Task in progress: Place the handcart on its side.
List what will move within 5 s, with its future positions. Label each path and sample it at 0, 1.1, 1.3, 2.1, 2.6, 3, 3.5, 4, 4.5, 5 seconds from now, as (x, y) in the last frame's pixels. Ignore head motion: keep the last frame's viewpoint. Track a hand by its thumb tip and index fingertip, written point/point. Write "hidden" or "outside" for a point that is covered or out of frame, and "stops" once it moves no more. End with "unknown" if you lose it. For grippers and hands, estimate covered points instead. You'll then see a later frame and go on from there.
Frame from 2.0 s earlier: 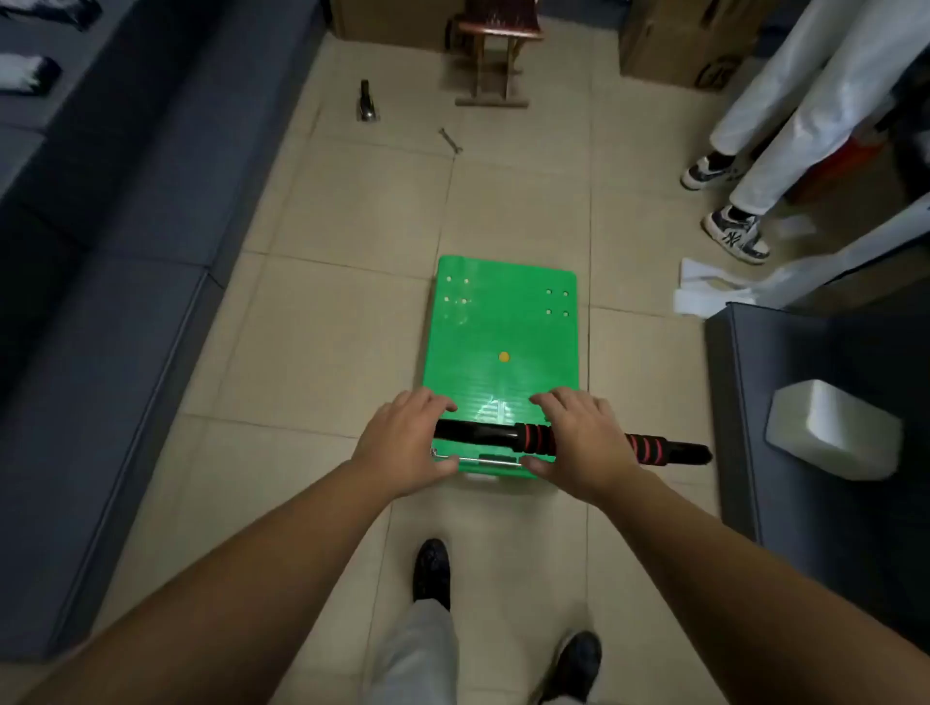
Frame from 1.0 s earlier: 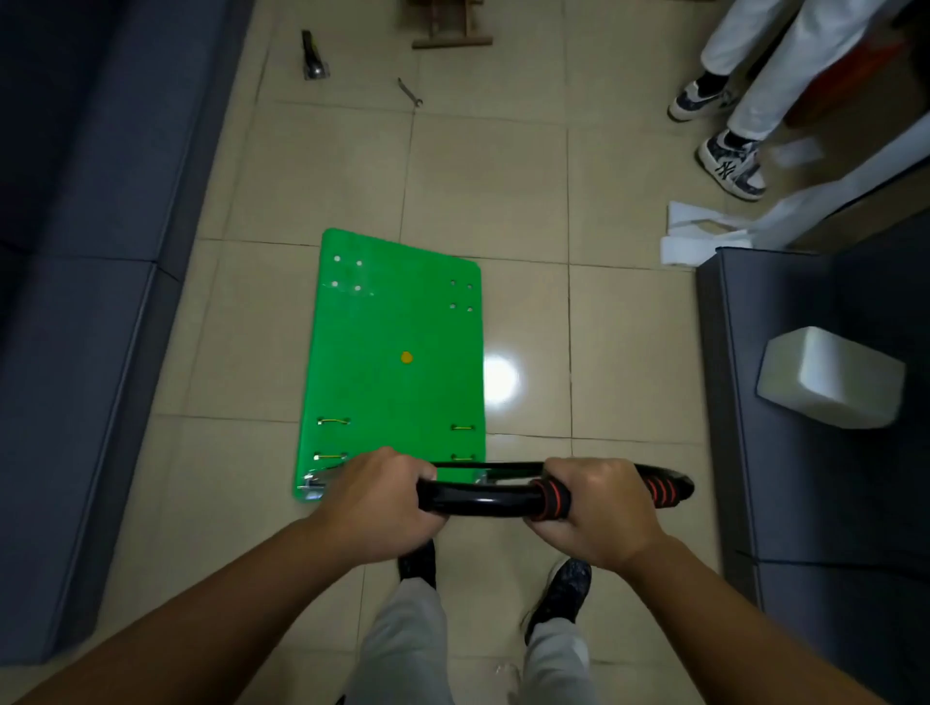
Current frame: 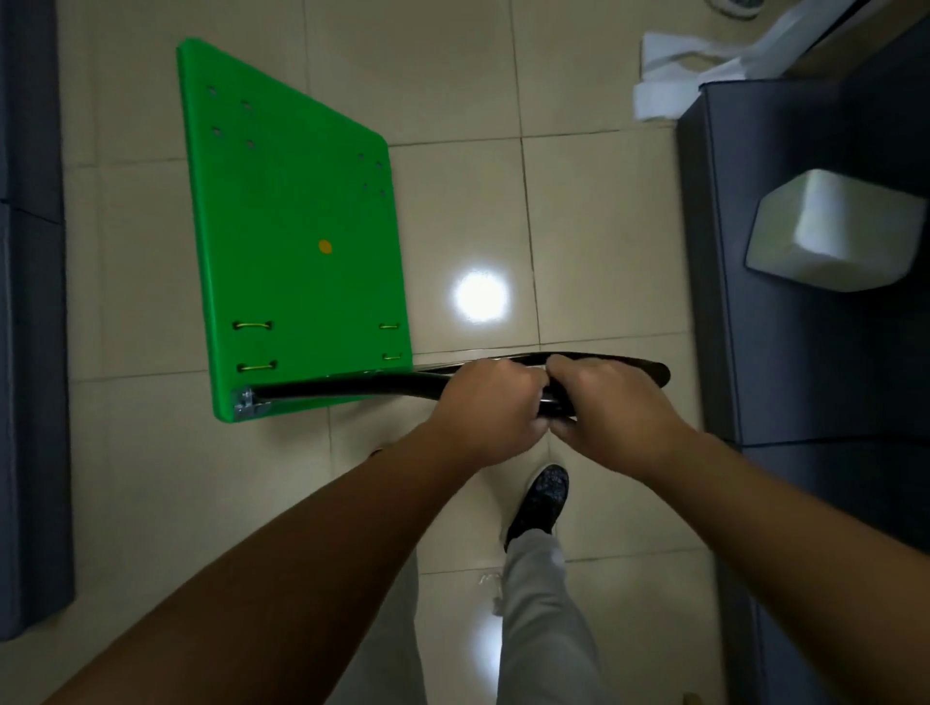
green platform handcart: (320, 262) (336, 259) (349, 263) (306, 293) (309, 270) (312, 244) (311, 257) stops
left hand: (542, 406)/(535, 392) (365, 396)/(357, 381) (395, 383)/(379, 378) (356, 408)/(346, 405) (393, 424)/(390, 398) (389, 442)/(370, 424) (390, 439)/(361, 425) (533, 245)/(480, 259) (389, 109)/(347, 135) (252, 112)/(242, 150)
right hand: (547, 412)/(548, 392) (531, 361)/(559, 361) (562, 363)/(586, 362) (498, 407)/(516, 408) (495, 421)/(508, 384) (553, 419)/(545, 367) (523, 336)/(499, 293) (622, 104)/(582, 88) outside outside/(230, 9)

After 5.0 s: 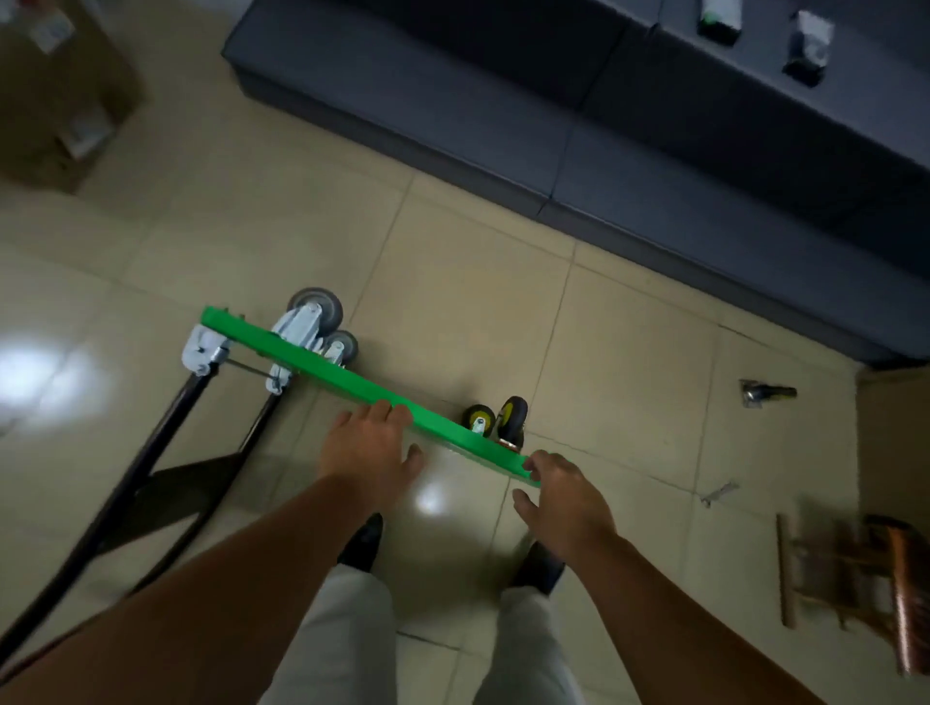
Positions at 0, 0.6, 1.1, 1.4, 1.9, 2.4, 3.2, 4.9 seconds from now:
green platform handcart: (356, 390) (389, 412) (426, 422) (442, 432) (509, 461) (541, 470) (616, 485) (685, 486)
left hand: (418, 447)/(406, 418) (522, 465)/(471, 445) (534, 463)/(480, 464) (559, 480)/(509, 480) (645, 523)/(599, 521) (694, 543)/(647, 536) (769, 506)/(735, 514) (852, 528)/(825, 527)
right hand: (515, 488)/(526, 462) (537, 497)/(521, 456) (553, 508)/(548, 483) (578, 521)/(570, 498) (658, 565)/(646, 542) (716, 585)/(685, 550) (774, 524)/(760, 512) (746, 483)/(738, 482)

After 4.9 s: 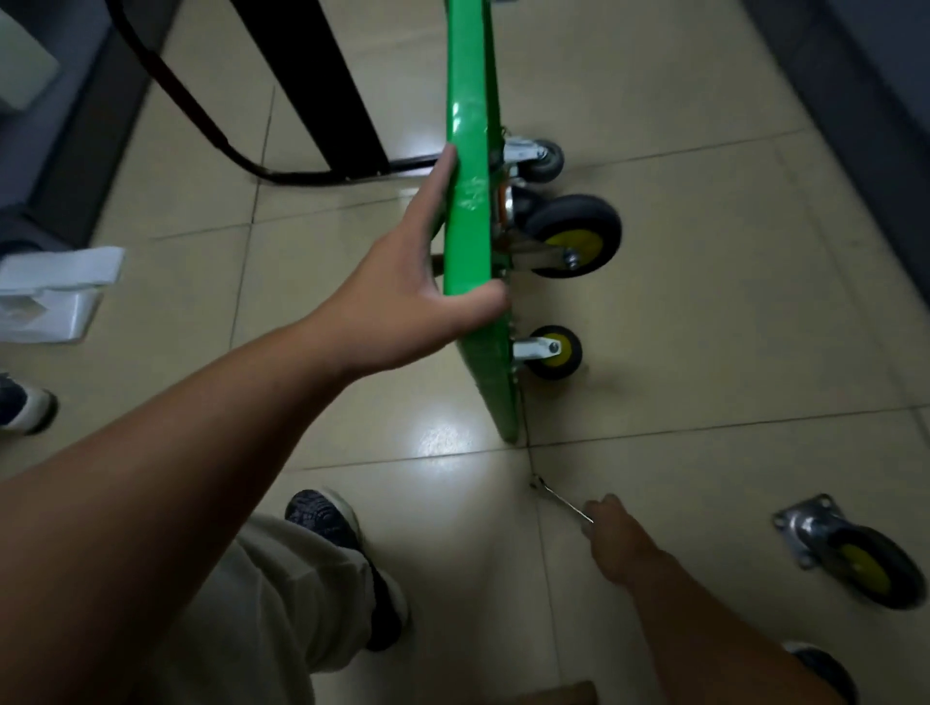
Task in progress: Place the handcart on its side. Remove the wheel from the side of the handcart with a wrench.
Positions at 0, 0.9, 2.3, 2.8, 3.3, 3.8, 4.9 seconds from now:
green platform handcart: (471, 167) (449, 126) (493, 161) (492, 160) (484, 164) (490, 166) (485, 158)
silver open-end wrench: (570, 506) (690, 381) (565, 383) (569, 381) (563, 378) hidden (618, 405)
left hand: (505, 288)/(455, 142) (523, 390)/(461, 195) (532, 305)/(499, 172) (536, 304)/(502, 171) (542, 296)/(499, 174) (542, 294)/(501, 176) (549, 300)/(508, 172)
right hand: (595, 522)/(590, 517) (713, 413)/(669, 423) (566, 407)/(524, 424) (569, 430)/(533, 373) (562, 400)/(512, 386) (548, 430)/(547, 369) (592, 374)/(548, 370)

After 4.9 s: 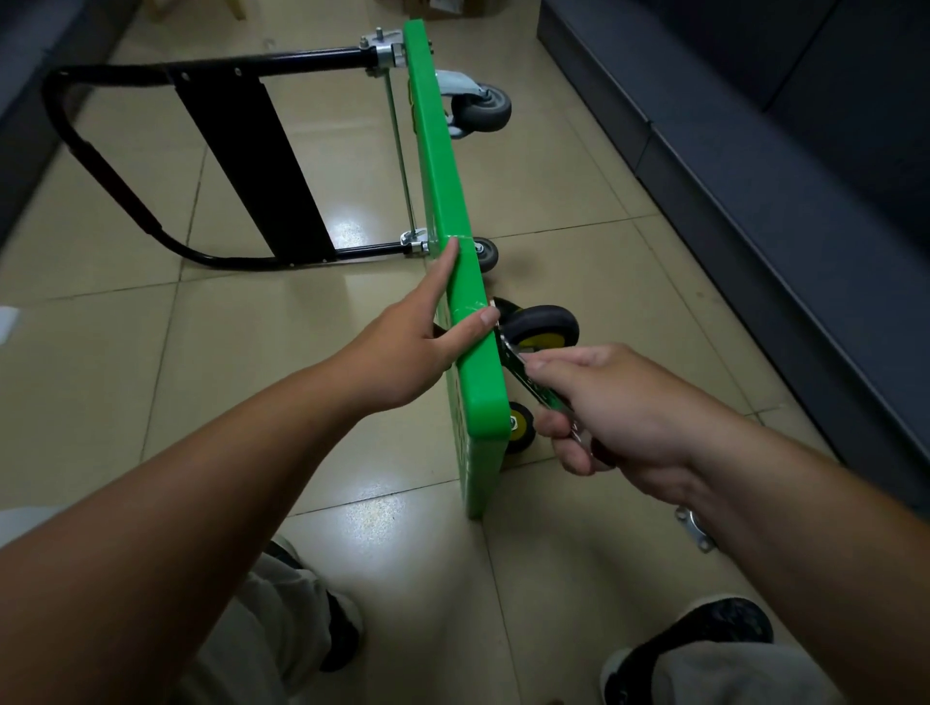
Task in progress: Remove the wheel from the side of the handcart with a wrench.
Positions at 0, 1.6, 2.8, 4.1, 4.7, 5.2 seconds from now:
silver open-end wrench: (549, 395) (541, 388) (498, 351) (526, 370) (508, 407) (494, 389)
left hand: (498, 310)/(459, 229) (496, 310)/(467, 237) (494, 313)/(465, 236) (485, 290)/(475, 237) (475, 288)/(473, 230) (478, 288)/(474, 231)
right hand: (531, 361)/(500, 362) (554, 394)/(525, 377) (501, 367)/(498, 410) (541, 358)/(509, 366) (508, 388)/(475, 377) (503, 398)/(498, 341)

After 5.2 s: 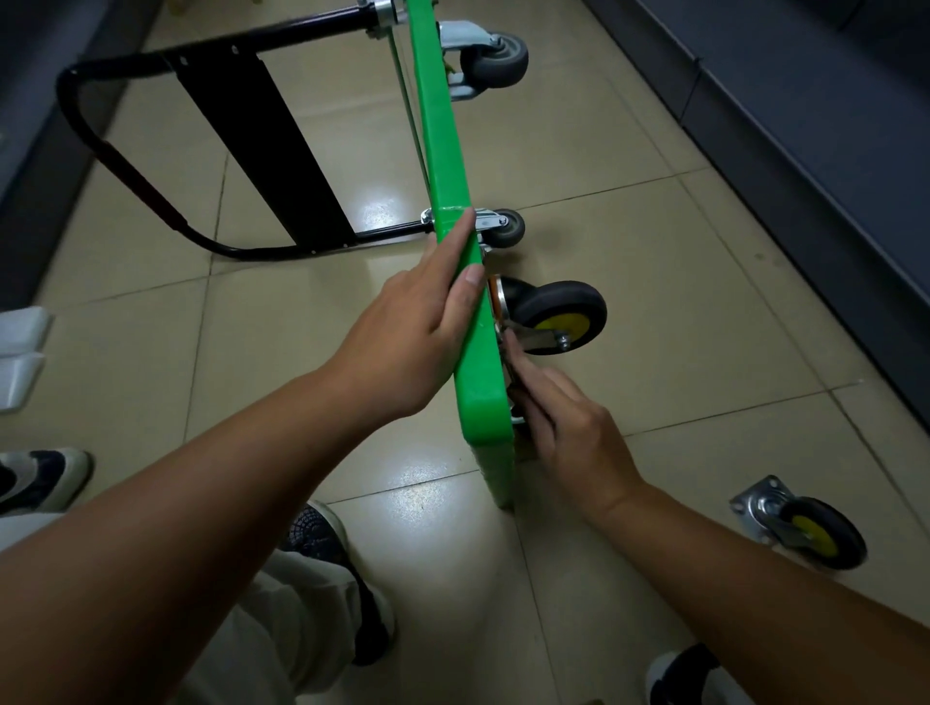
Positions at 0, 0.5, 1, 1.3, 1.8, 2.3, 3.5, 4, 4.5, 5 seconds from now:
silver open-end wrench: (510, 381) (608, 437) (527, 397) (523, 394) (581, 437) (546, 377) (631, 446) (528, 394) (517, 398) (564, 409)
right hand: (521, 390)/(512, 326) (599, 410)/(575, 429) (514, 367)/(494, 391) (523, 411)/(506, 355) (572, 438)/(540, 416) (528, 337)/(518, 381) (608, 414)/(590, 436) (519, 365)/(499, 395) (519, 406)/(493, 360) (555, 402)/(544, 392)

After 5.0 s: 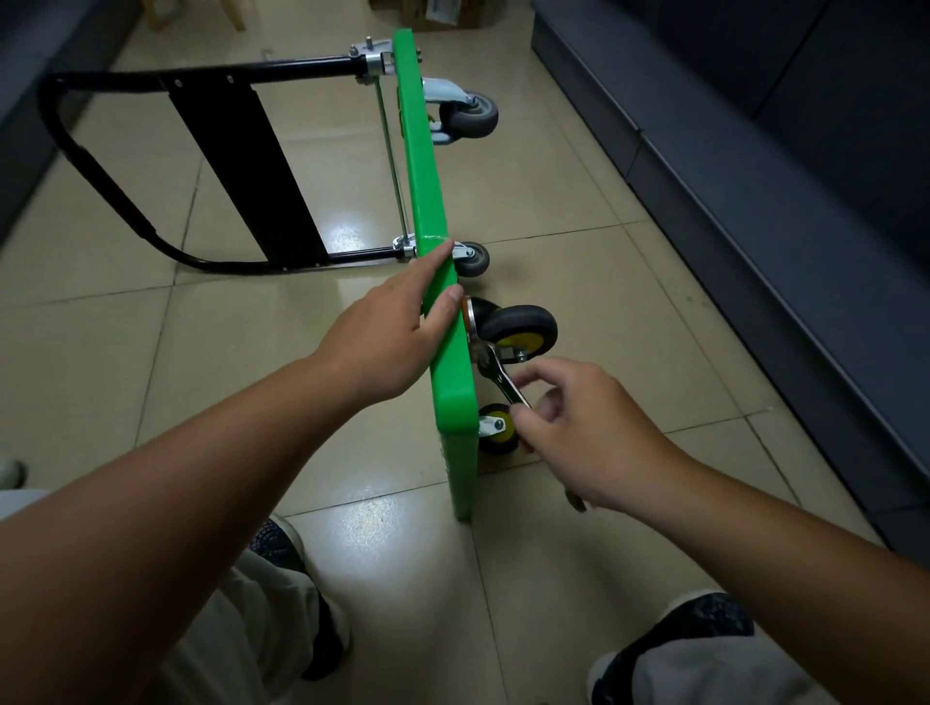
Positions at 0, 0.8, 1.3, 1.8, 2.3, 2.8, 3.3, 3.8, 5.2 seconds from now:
silver open-end wrench: (520, 407) (536, 416) (545, 421) (496, 388) (477, 413) (558, 462) (500, 387) (459, 412) (463, 384)
left hand: (459, 287)/(452, 231) (460, 288)/(453, 233) (463, 290)/(443, 231) (460, 293)/(446, 234) (457, 295)/(440, 234) (476, 349)/(443, 264) (491, 424)/(445, 273) (455, 416)/(425, 267) (448, 372)/(432, 265)
right hand: (513, 401)/(504, 393) (473, 398)/(461, 353) (531, 397)/(512, 393) (480, 358)/(461, 383) (477, 408)/(468, 351) (536, 460)/(548, 454) (511, 393)/(494, 373) (452, 382)/(437, 371) (450, 367)/(443, 371)

